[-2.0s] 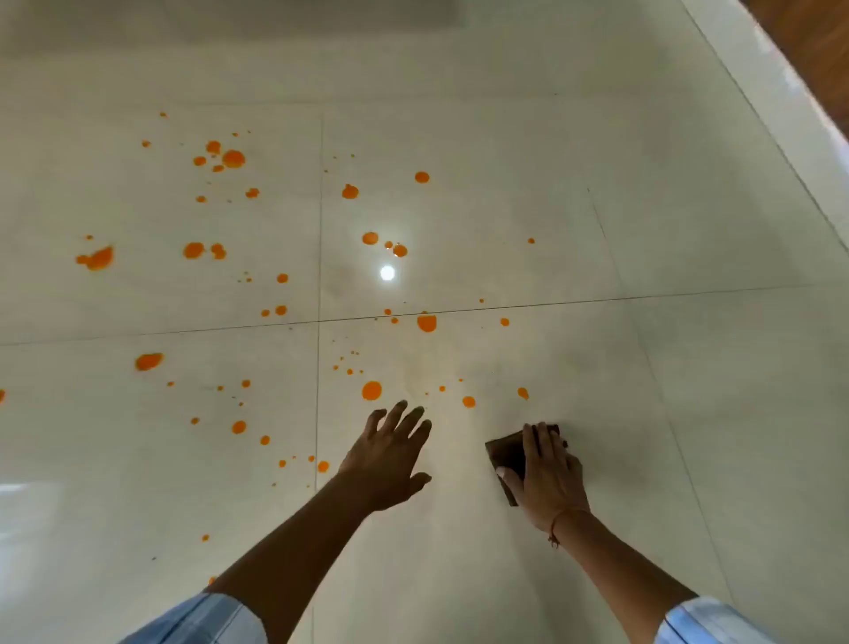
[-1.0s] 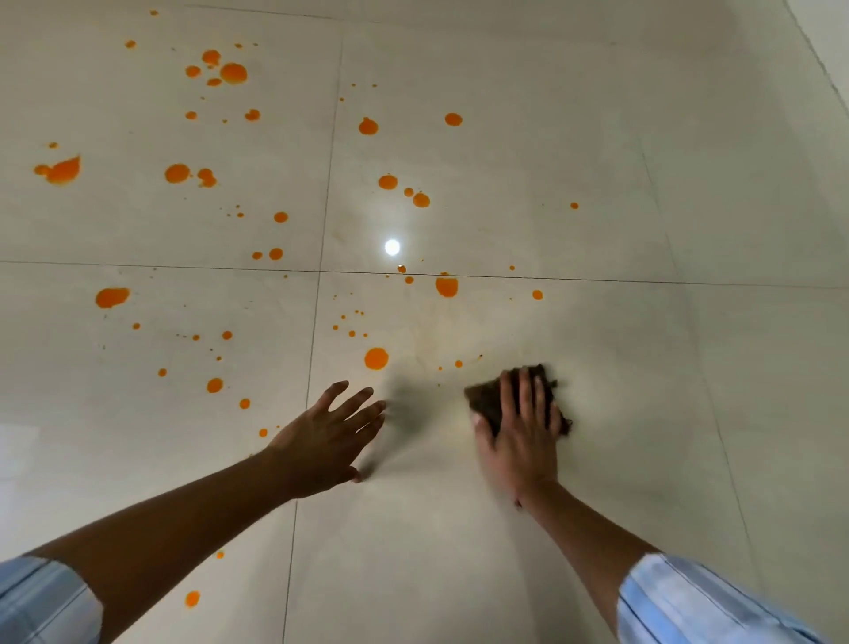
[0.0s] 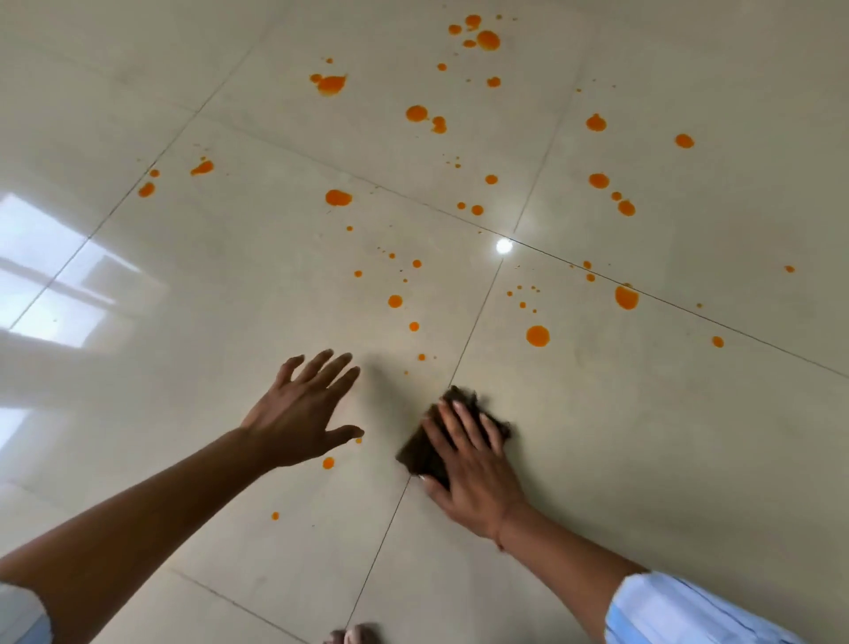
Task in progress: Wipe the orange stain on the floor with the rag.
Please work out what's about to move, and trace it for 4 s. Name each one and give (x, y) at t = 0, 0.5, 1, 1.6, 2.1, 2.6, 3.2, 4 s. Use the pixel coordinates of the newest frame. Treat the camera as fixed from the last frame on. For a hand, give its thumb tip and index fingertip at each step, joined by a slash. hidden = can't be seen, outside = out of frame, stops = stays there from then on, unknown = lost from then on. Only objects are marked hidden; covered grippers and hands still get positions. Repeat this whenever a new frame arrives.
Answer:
dark brown rag: (451, 437) (409, 422) (296, 401) (332, 443) (403, 354) (414, 347) (373, 263) (404, 305)
left hand: (363, 429)/(349, 375) (278, 469)/(250, 402) (208, 473)/(200, 427) (193, 491)/(188, 447) (304, 385)/(296, 344) (326, 354)/(314, 317) stops
right hand: (426, 478)/(433, 419) (386, 461)/(385, 403) (270, 443)/(279, 385) (317, 490)/(300, 432) (373, 380)/(390, 334) (393, 381)/(397, 331) (346, 288)/(363, 252) (376, 329)/(394, 287)

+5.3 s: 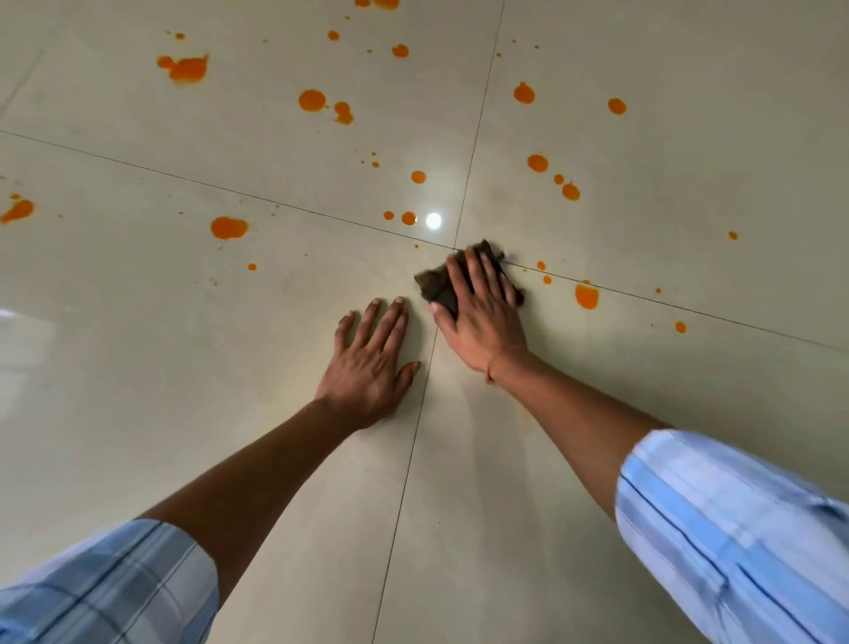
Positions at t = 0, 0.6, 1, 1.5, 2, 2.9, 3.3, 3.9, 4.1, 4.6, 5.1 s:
dark brown rag: (468, 283) (572, 362) (546, 300) (577, 315) (552, 354) (539, 311) (543, 293) (569, 268) (584, 315) (654, 282) (647, 359)
left hand: (415, 361)/(399, 313) (460, 332)/(446, 282) (479, 322)/(467, 273) (479, 321)/(468, 272) (480, 324)/(468, 273) (477, 323)/(466, 275) (478, 323)/(465, 274) (479, 322)/(466, 273) (486, 325)/(467, 274) (554, 317)/(541, 267) (553, 318)/(540, 267)
right hand: (439, 305)/(458, 261) (540, 376)/(562, 337) (515, 319)/(529, 281) (547, 328)/(564, 290) (516, 366)/(547, 330) (505, 321)/(529, 285) (511, 306)/(529, 269) (534, 280)/(556, 248) (554, 329)/(570, 292) (624, 288)/(647, 265) (612, 367)/(637, 334)

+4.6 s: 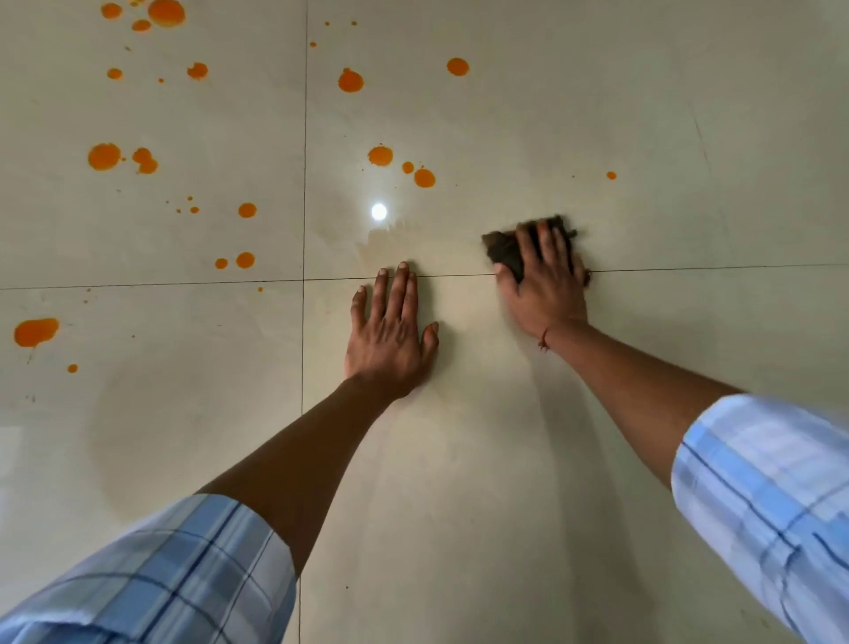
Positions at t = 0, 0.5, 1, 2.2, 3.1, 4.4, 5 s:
dark brown rag: (533, 252) (541, 339) (423, 356) (211, 444) (115, 348) (29, 367) outside
left hand: (431, 324)/(404, 273) (430, 325)/(404, 273) (247, 431)/(226, 373) (116, 482)/(58, 427) (94, 532)/outside outside outside
right hand: (502, 268)/(525, 235) (506, 358)/(528, 315) (387, 385)/(405, 335) (185, 495)/(190, 423) (96, 402)/(95, 346) (28, 413)/(1, 357) outside

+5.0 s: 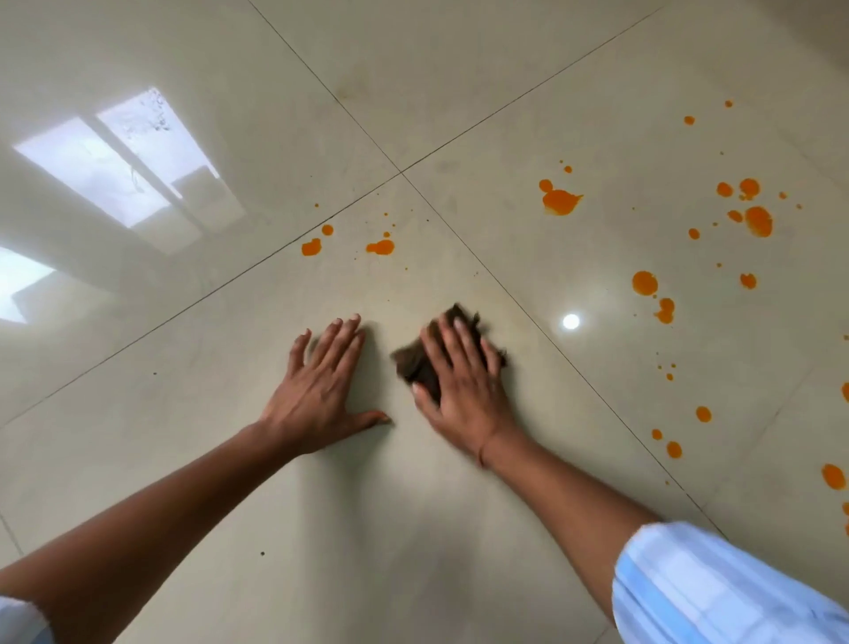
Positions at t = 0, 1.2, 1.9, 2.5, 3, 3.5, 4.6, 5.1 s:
dark brown rag: (447, 355) (381, 366) (418, 244) (320, 257) (346, 289) (345, 304) (312, 291) (325, 324)
left hand: (391, 413)/(358, 327) (299, 332)/(271, 274) (293, 319)/(266, 265) (274, 310)/(260, 270) (272, 308)/(260, 267) (272, 308)/(261, 267) (245, 302)/(217, 268) (245, 300)/(218, 268)
right hand: (418, 383)/(433, 328) (361, 408)/(357, 349) (383, 258)/(411, 225) (297, 289)/(301, 245) (330, 327)/(323, 278) (325, 337)/(324, 287) (292, 325)/(293, 276) (311, 364)/(301, 312)

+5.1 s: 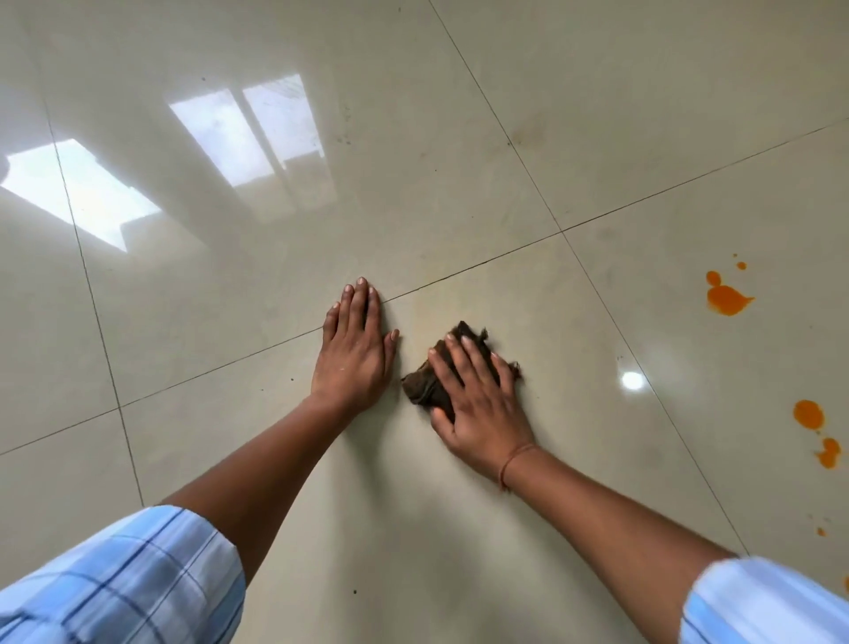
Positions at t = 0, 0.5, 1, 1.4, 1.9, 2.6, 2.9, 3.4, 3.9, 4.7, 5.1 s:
dark brown rag: (458, 372) (564, 314) (661, 418) (670, 402) (689, 411) (763, 264) (749, 334) (731, 300) (689, 344) (810, 311) (809, 334)
left hand: (391, 330)/(368, 289) (420, 337)/(396, 291) (586, 390)/(588, 311) (567, 441)/(589, 316) (617, 440)/(630, 325) (633, 353)/(660, 247) (636, 351)/(662, 245) (637, 352)/(661, 247) (640, 351)/(663, 245) (638, 351)/(664, 243) (643, 359)/(738, 305)
right hand: (436, 410)/(435, 353) (525, 327)/(547, 288) (620, 430)/(646, 386) (634, 410)/(660, 373) (653, 420)/(682, 386) (746, 247)/(759, 251) (720, 326)/(744, 310) (696, 302)/(720, 284) (656, 360)/(670, 320) (779, 312)/(795, 287) (777, 331)/(800, 311)

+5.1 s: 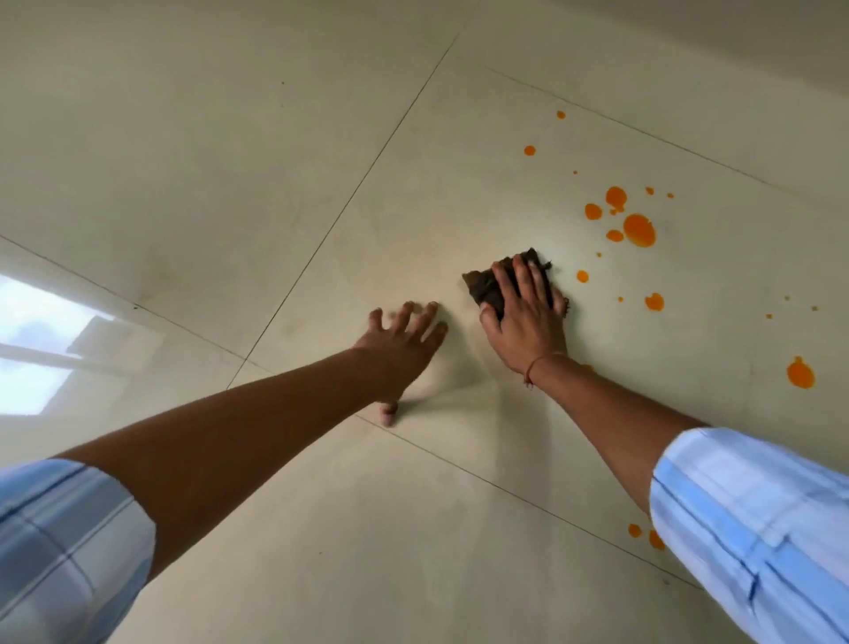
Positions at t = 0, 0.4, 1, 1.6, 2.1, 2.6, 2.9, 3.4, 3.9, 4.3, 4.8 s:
dark brown rag: (513, 287) (569, 361) (616, 363) (706, 498) (718, 541) (750, 551) (786, 533) (742, 502) (711, 474) (702, 407) (699, 384)
left hand: (397, 422)/(441, 310) (472, 415)/(481, 297) (501, 429)/(533, 326) (570, 488)/(629, 390) (593, 476)/(686, 446) (612, 516)/(697, 444) (622, 531)/(741, 474) (627, 534)/(707, 426) (649, 520)/(666, 402) (595, 399)/(637, 306) (579, 357)/(564, 249)
right hand: (488, 305)/(499, 268) (544, 383)/(558, 337) (587, 379)/(608, 341) (665, 505)/(700, 472) (677, 539)/(719, 516) (713, 542)/(755, 518) (753, 533)/(783, 502) (714, 516)/(728, 469) (677, 508)/(698, 458) (673, 421)/(687, 383) (669, 394)/(688, 359)

